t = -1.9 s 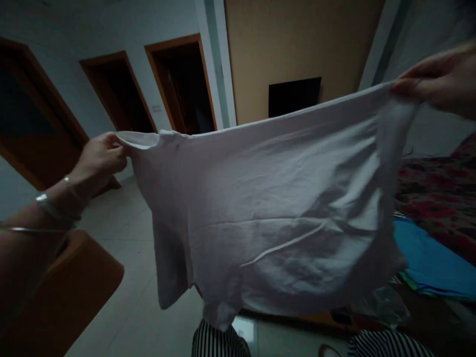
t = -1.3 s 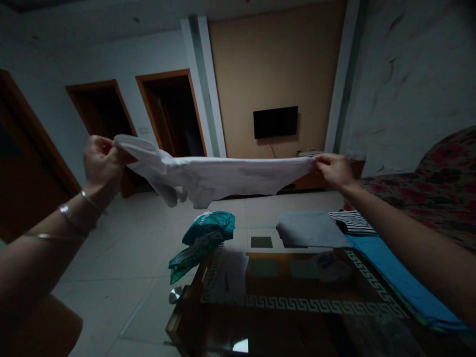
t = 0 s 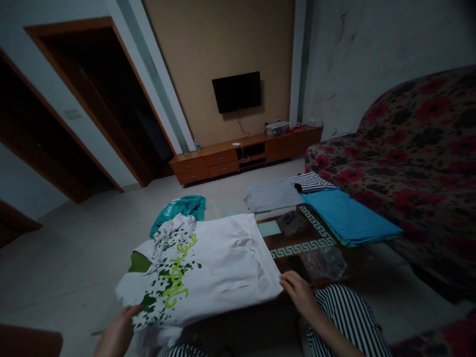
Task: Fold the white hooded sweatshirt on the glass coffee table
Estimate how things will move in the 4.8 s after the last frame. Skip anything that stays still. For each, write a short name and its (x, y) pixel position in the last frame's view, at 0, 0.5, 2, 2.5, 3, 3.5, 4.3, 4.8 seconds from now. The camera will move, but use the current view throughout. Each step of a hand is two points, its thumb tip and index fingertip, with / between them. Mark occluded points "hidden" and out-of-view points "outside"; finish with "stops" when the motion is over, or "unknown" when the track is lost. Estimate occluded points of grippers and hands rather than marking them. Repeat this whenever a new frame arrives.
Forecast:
white hooded sweatshirt with green print: (205, 273) (218, 256) (227, 253) (220, 250) (227, 251) (247, 251) (235, 262) (219, 268)
right hand: (282, 281)/(278, 281) (289, 275)/(283, 270) (287, 266)/(285, 260) (280, 258)/(278, 249) (279, 249)/(280, 238) (310, 242)/(308, 236) (249, 239)/(247, 238) (200, 234)/(201, 234)

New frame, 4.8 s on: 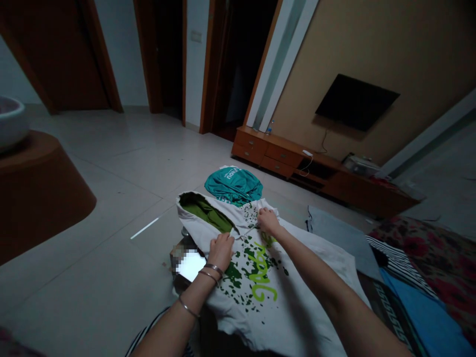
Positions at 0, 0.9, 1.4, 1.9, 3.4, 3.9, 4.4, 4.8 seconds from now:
white hooded sweatshirt with green print: (271, 278) (278, 287) (276, 284) (278, 284) (261, 258) (264, 260) (268, 261) (269, 265)
left hand: (232, 252)/(235, 241) (231, 252)/(233, 244) (231, 251)/(233, 242) (232, 247)/(232, 241) (178, 227)/(179, 206) (168, 229)/(173, 212) (178, 239)/(192, 220) (196, 230)/(201, 226)
right hand: (262, 221)/(260, 221) (275, 248)/(273, 247) (278, 247)/(278, 247) (277, 237)/(276, 238) unknown

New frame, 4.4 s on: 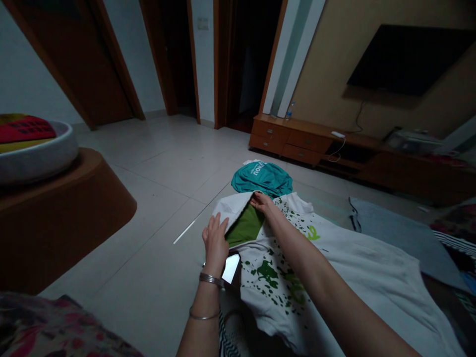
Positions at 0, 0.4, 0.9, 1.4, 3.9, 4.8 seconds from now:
white hooded sweatshirt with green print: (320, 268) (321, 272) (327, 274) (345, 296) (377, 312) (360, 304)
left hand: (218, 244)/(228, 223) (235, 234)/(238, 229) (240, 237)/(247, 230) (246, 239)/(245, 229) (240, 283)/(235, 271) (231, 249)/(232, 252)
right hand: (252, 193)/(253, 192) (257, 194)/(255, 196) (273, 204)/(267, 198) outside/(310, 355) outside outside/(343, 351)

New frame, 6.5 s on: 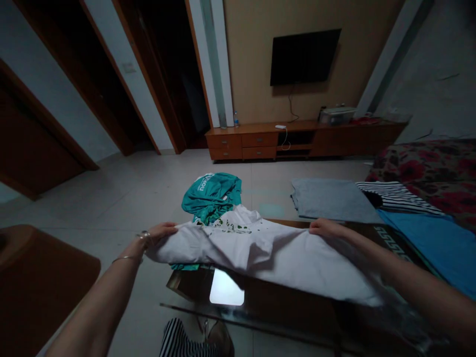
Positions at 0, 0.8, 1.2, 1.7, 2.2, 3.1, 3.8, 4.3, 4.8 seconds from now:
white hooded sweatshirt with green print: (264, 253) (264, 250) (270, 250) (262, 247) (266, 260) (270, 254) (272, 252) (263, 255) (291, 264)
left hand: (179, 230)/(179, 231) (186, 228)/(188, 228) (195, 223)/(194, 224) unknown
right hand: (310, 230)/(314, 236) (252, 218)/(250, 215) (259, 215)/(258, 211) (300, 244)/(297, 236) (364, 240)/(354, 235) (356, 229)/(352, 229) (380, 262)/(387, 265) (362, 245)/(365, 254) (424, 264)/(419, 261)

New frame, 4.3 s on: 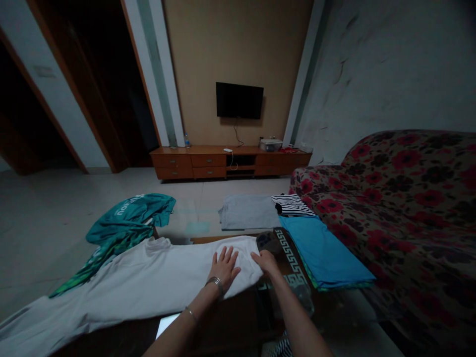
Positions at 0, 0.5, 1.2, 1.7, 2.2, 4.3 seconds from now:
white hooded sweatshirt with green print: (164, 281) (195, 284) (211, 289) (194, 294) (194, 293) (160, 311)
left hand: (238, 268)/(238, 253) (250, 277)/(247, 260) (173, 287)/(173, 270) (175, 289)/(178, 272) (173, 291)/(174, 274) (136, 295)/(147, 289)
right hand: (253, 252)/(258, 259) (289, 258)/(290, 256) (256, 253)/(255, 247) (186, 245)/(184, 244) (184, 249)/(181, 251) (120, 231)/(121, 231)

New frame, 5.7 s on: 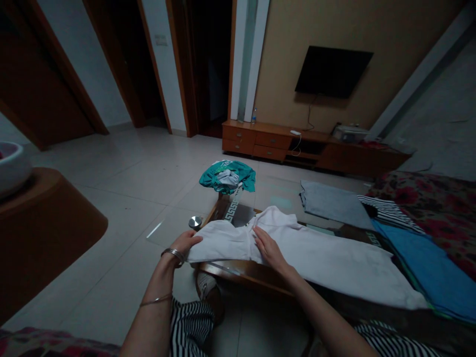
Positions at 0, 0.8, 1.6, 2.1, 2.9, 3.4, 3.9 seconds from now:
white hooded sweatshirt with green print: (301, 253) (326, 256) (328, 256) (336, 260) (332, 262) (312, 257) (311, 255)
left hand: (202, 238)/(202, 239) (276, 229)/(280, 225) (258, 259)/(253, 230) (249, 257)/(248, 236) (266, 246)/(267, 238) (278, 258)/(272, 238) (278, 257)/(271, 238)

